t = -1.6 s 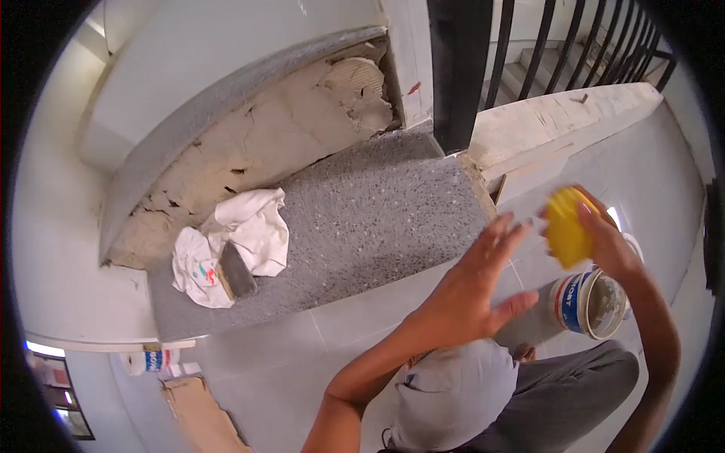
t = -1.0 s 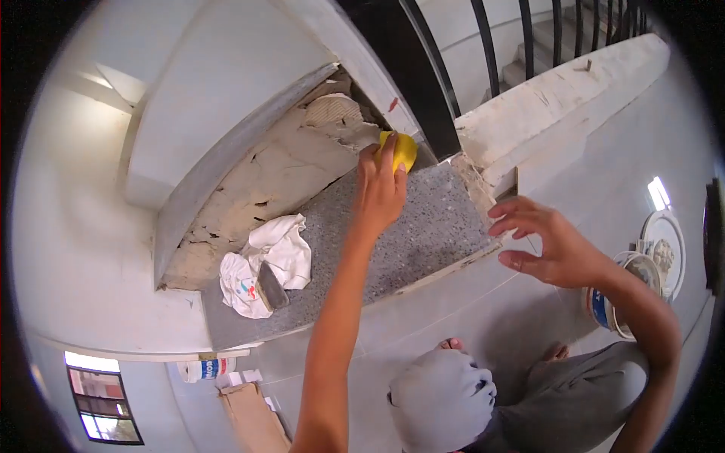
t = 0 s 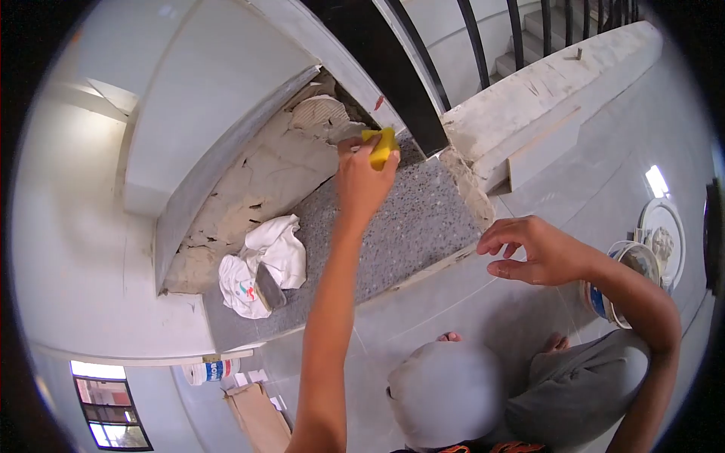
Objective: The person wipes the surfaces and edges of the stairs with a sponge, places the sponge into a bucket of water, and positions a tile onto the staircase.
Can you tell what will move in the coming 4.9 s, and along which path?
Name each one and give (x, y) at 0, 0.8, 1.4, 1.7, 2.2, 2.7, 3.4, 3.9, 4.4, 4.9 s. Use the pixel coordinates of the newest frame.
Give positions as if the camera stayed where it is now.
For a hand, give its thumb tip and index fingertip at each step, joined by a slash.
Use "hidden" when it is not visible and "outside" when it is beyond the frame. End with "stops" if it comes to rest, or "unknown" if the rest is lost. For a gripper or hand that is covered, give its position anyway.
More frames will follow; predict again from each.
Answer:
yellow sponge: (381, 146) (405, 170) (388, 158) (482, 223) (480, 90) (516, 127) (342, 206) (226, 141) (292, 73) (204, 120)
left hand: (396, 152)/(378, 133) (402, 183)/(408, 165) (395, 162)/(382, 149) (479, 249)/(463, 214) (365, 242)/(345, 226) (366, 247)/(345, 231) (351, 247)/(337, 234) (230, 133)/(213, 125) (291, 60)/(278, 62) (202, 109)/(200, 105)
right hand: (495, 269)/(485, 252) (500, 280)/(493, 262) (507, 276)/(499, 255) (489, 240)/(482, 188) (461, 71)/(460, 71) (506, 123)/(511, 118) (346, 208)/(343, 187) (390, 251)/(374, 224) (415, 262)/(404, 243) (442, 260)/(428, 241)

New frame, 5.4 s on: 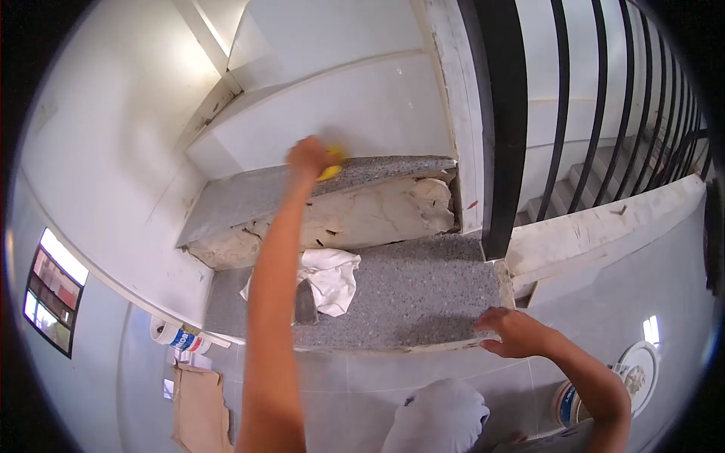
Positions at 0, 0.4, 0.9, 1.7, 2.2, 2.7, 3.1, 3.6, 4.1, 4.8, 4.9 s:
yellow sponge: (330, 163) (356, 139) (328, 167) (358, 165) (242, 176) (325, 169) (319, 171) (180, 218) (310, 232) (241, 254) (275, 294)
left hand: (338, 160)/(318, 152) (355, 138)/(348, 124) (322, 169)/(320, 158) (348, 165)/(345, 149) (245, 169)/(237, 168) (321, 171)/(320, 160) (318, 172)/(309, 162) (183, 213)/(175, 214) (309, 238)/(303, 218) (237, 256)/(231, 240) (264, 296)/(267, 273)
right hand: (484, 343)/(478, 328) (478, 341)/(472, 328) (493, 329)/(487, 315) (492, 329)/(487, 315) (505, 333)/(500, 319) (494, 336)/(491, 321) (487, 342)/(483, 327) (492, 338)/(486, 323) (499, 354)/(490, 335) (444, 337)/(427, 320) (385, 338)/(369, 311)

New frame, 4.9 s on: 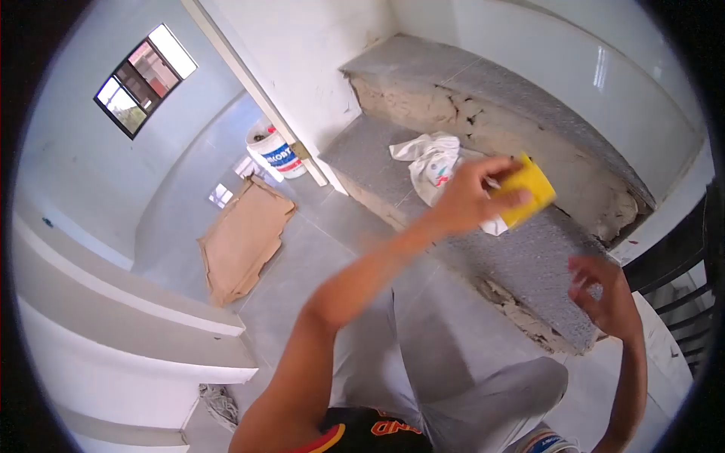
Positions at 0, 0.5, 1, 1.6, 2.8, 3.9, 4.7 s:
yellow sponge: (523, 191) (382, 145) (542, 99) (362, 48) (391, 33) (381, 48) (339, 73)
left hand: (525, 189)/(516, 164) (345, 159)/(384, 157) (317, 255)/(313, 245) (293, 253)/(291, 250) (290, 252)/(288, 251) (281, 254)/(280, 253) (281, 254)/(279, 253)
right hand: (570, 298)/(573, 267) (385, 150)/(407, 114) (535, 91)/(550, 84) (356, 56)/(365, 52) (389, 36)/(393, 34) (381, 49)/(383, 41) (345, 64)/(341, 58)

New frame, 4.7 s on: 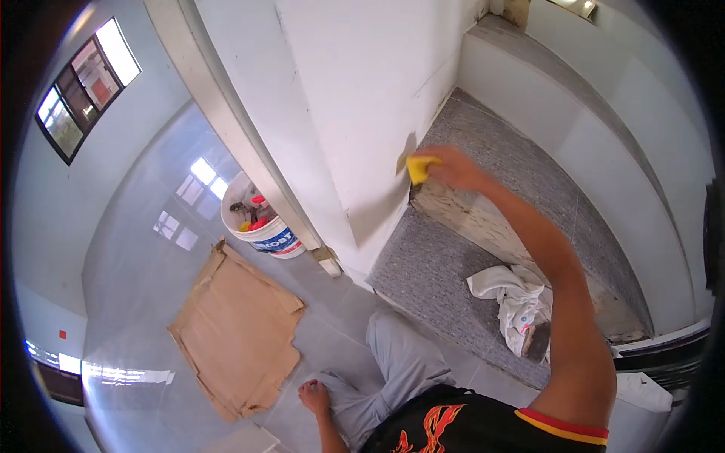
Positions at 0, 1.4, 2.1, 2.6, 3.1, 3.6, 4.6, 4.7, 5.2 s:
yellow sponge: (420, 169) (457, 85) (526, 152) (512, 125) (485, 90) (496, 129) (512, 277) (523, 284) (567, 237)
left hand: (320, 382)/(315, 380) (325, 378)/(321, 377) (316, 379)/(313, 377) (316, 376)/(312, 376) (323, 376)/(316, 374) (323, 373)/(318, 370) (475, 319)/(467, 296) (498, 320)/(488, 288) (566, 260)/(548, 226)
right hand: (434, 157)/(424, 140) (462, 90)/(459, 88) (530, 154)/(522, 137) (518, 134)/(508, 110) (491, 96)/(477, 84) (472, 89)/(460, 81) (515, 292)/(519, 258) (521, 304)/(528, 268) (557, 268)/(570, 219)

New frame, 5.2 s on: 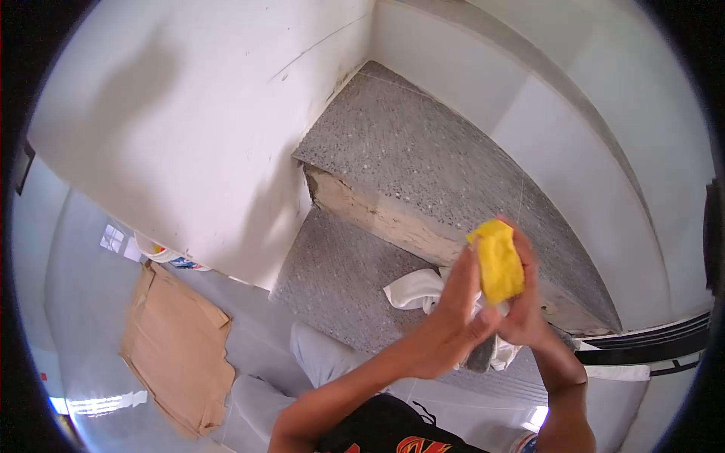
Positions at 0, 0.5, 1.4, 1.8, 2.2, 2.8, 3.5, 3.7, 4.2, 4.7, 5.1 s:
yellow sponge: (497, 262) (419, 64) (389, 49) (379, 44) hidden hidden (382, 50) (376, 54) (430, 96) (463, 149) (454, 136)
left hand: (490, 304)/(469, 242) (355, 243)/(351, 231) (355, 241)/(343, 225) stops
right hand: (479, 306)/(503, 234) (432, 69)/(414, 51) (382, 59)/(385, 58) (386, 48)/(382, 44) (376, 57)/(378, 55) (466, 106)/(456, 96) (389, 57)/(388, 36) (380, 54)/(377, 39) (440, 95)/(441, 93) (467, 154)/(453, 139) (447, 161)/(456, 120)

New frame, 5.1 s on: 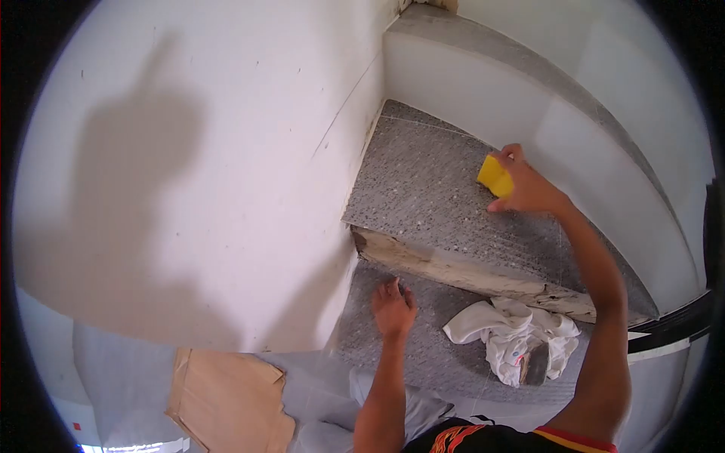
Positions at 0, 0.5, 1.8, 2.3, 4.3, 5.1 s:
yellow sponge: (495, 177) (426, 106) (592, 388) (551, 436) (595, 446) hidden
left hand: (405, 288)/(395, 277) (407, 288)/(397, 278) (360, 409)/(349, 399) outside/(324, 448) (455, 434)/(452, 421) (458, 434)/(453, 421)
right hand: (493, 204)/(494, 159) (437, 112)/(427, 90) (597, 393)/(594, 373) (556, 440)/(551, 423) (595, 443)/(597, 438) (591, 437)/(597, 435)

